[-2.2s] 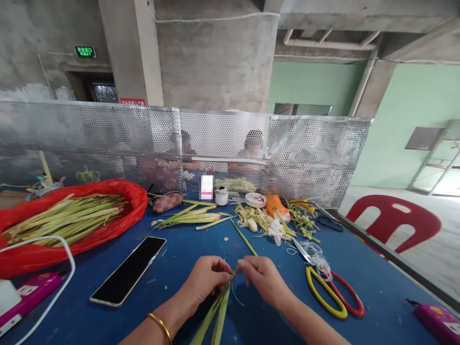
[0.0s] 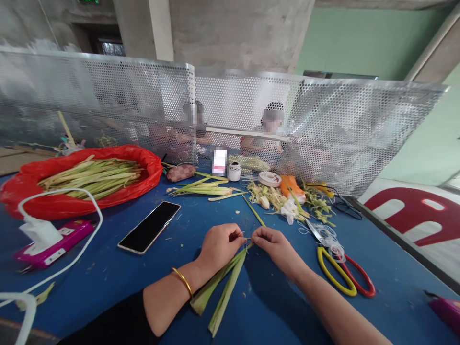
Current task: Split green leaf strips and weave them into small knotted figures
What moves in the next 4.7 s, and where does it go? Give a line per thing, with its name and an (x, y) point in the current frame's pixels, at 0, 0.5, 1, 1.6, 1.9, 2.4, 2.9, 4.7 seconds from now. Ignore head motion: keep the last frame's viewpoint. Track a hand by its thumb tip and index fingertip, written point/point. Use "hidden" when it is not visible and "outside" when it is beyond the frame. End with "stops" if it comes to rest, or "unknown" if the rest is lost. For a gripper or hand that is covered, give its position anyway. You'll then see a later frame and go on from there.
bundle of green leaf strips: (228, 276) (218, 279) (220, 276) (220, 274) (220, 275) (219, 273) (238, 276) (223, 218)
scissors with yellow and red handles: (336, 261) (336, 261) (336, 261) (336, 261) (336, 261) (336, 261) (336, 261) (372, 277)
short thin white string: (248, 240) (244, 240) (244, 237) (239, 243) (241, 243) (240, 234) hidden (235, 229)
left hand: (245, 238)/(242, 244) (243, 238)/(242, 242) (242, 237)/(240, 242) (236, 238)/(231, 241) (242, 235)/(235, 238) (242, 235)/(239, 240) (256, 240)/(255, 247) (240, 215)/(234, 221)
right hand: (252, 236)/(254, 244) (245, 240)/(247, 244) (254, 234)/(255, 241) (250, 254)/(254, 256) (249, 253)/(251, 257) (242, 249)/(242, 247) (250, 232)/(250, 241) (351, 276)/(343, 267)

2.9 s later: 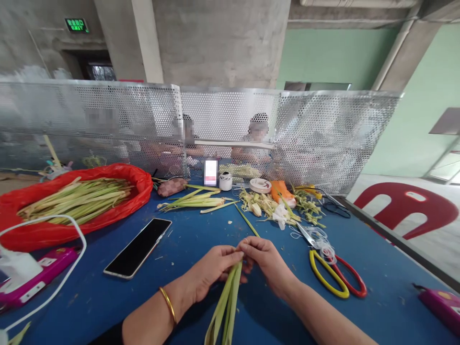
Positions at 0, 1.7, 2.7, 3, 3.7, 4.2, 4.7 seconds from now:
bundle of green leaf strips: (230, 291) (214, 231) (219, 231) (222, 234) (218, 227) (201, 246) (206, 253)
scissors with yellow and red handles: (328, 263) (359, 278) (259, 286) (256, 286) (274, 284) (240, 289) (240, 284)
short thin white string: hidden (226, 241) (226, 241) (227, 240) (228, 239) (222, 231) hidden
left hand: (246, 251)/(247, 259) (230, 226)/(225, 233) (223, 228)/(225, 237) (225, 232)/(223, 243) (230, 225)/(227, 234) (227, 218)/(222, 224) (226, 216)/(223, 221)
right hand: (240, 243)/(241, 252) (340, 278)/(333, 269) (268, 265)/(239, 278) (259, 262)/(235, 272) (266, 269)/(270, 274) (251, 264)/(248, 259) (265, 209)/(263, 214)

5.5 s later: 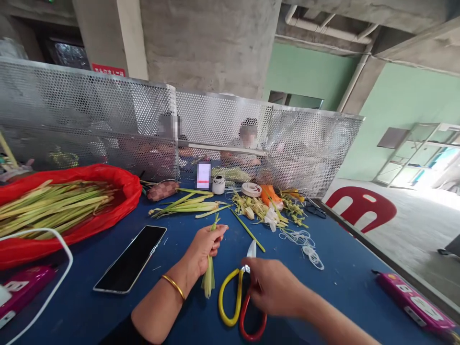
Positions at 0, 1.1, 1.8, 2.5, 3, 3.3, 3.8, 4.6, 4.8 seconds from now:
bundle of green leaf strips: (210, 263) (226, 268) (231, 268) (237, 274) (237, 269) (240, 279) (238, 279) (242, 280) (243, 281)
scissors with yellow and red handles: (243, 289) (274, 271) (279, 257) stops
left hand: (230, 227)/(227, 231) (228, 226)/(231, 228) (230, 228)/(227, 234) (234, 229)/(232, 236) (240, 236)/(237, 240) (248, 242)/(245, 246) (248, 240)/(244, 243) (245, 238)/(245, 243) (246, 239)/(247, 246)
right hand: (256, 285)/(242, 267) (265, 246)/(257, 243) (228, 251)/(230, 263) (231, 248)/(233, 259) (238, 239)/(237, 246) (243, 236)/(242, 241) stops

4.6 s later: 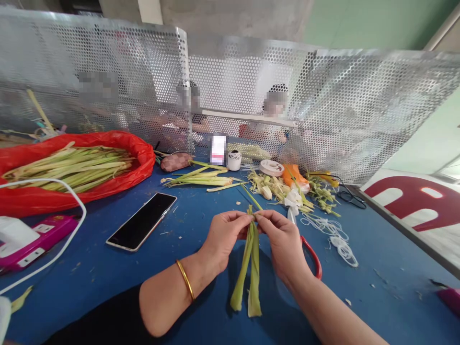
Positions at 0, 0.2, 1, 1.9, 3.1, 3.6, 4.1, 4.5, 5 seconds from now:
bundle of green leaf strips: (249, 261) (250, 261) (240, 260) (239, 261) (236, 260) (238, 253) (248, 249) (249, 244) (246, 252)
left hand: (257, 215)/(257, 221) (259, 217)/(259, 224) (257, 218)/(256, 222) (257, 217)/(253, 220) (263, 222)/(255, 225) (257, 217)/(254, 221) (240, 215)/(245, 198) (242, 216)/(256, 214) (252, 219)/(254, 222)
right hand: (256, 215)/(255, 216) (255, 214)/(254, 216) (254, 213)/(253, 216) (257, 212)/(256, 219) (254, 214)/(254, 221) (260, 206)/(254, 213) (247, 219)/(250, 229) (255, 222)/(254, 232) (254, 224)/(249, 217)

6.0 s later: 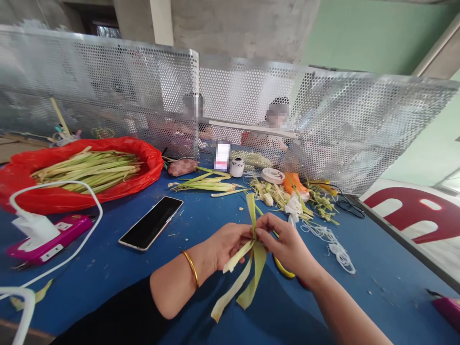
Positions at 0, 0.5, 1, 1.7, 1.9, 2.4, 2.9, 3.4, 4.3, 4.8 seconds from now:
bundle of green leaf strips: (248, 256) (244, 246) (239, 239) (240, 239) (243, 244) (256, 232) (248, 238) (251, 235) (243, 246) (237, 231)
left hand: (259, 229)/(260, 240) (252, 217)/(256, 222) (249, 214)/(251, 220) (243, 209)/(249, 210) (244, 212)/(252, 215) (259, 218)/(266, 223) (247, 208)/(249, 207) (262, 229)/(262, 224) (256, 218)/(256, 228) (247, 210)/(249, 214)
right hand: (258, 229)/(259, 235) (256, 221)/(259, 228) (260, 222)/(265, 237) (261, 221)/(257, 220) (250, 239)/(241, 237) (267, 222)/(261, 222) (244, 234)/(250, 246) (265, 218)/(260, 214) (250, 244)/(243, 248) (246, 245)/(239, 247)

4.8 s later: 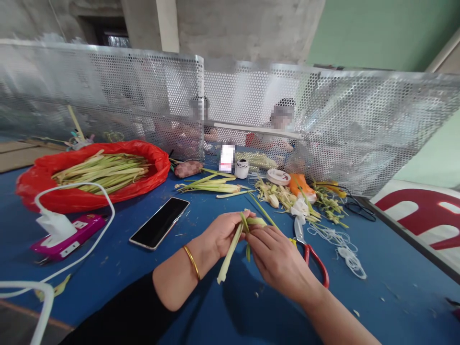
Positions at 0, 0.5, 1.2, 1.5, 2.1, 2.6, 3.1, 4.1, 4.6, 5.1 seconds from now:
bundle of green leaf strips: (242, 232) (243, 235) (261, 233) (259, 234) (255, 229) (257, 229) (259, 230) (264, 225) (254, 222) (267, 237)
left hand: (253, 211)/(254, 215) (254, 213)/(257, 216) (261, 218)/(262, 225) (258, 216)/(260, 222) (255, 213)/(258, 217) (258, 216)/(261, 221) (262, 217)/(263, 223) (272, 228)/(265, 221) (265, 227)/(262, 219) (271, 235)/(276, 235)
right hand: (252, 245)/(245, 248) (247, 247)/(241, 240) (268, 226)/(265, 232) (260, 236)/(258, 240) (257, 232)/(257, 239) (261, 226)/(259, 236) (264, 223)/(266, 235) (266, 221)/(270, 235) (265, 227)/(263, 234) (272, 222)/(269, 227)

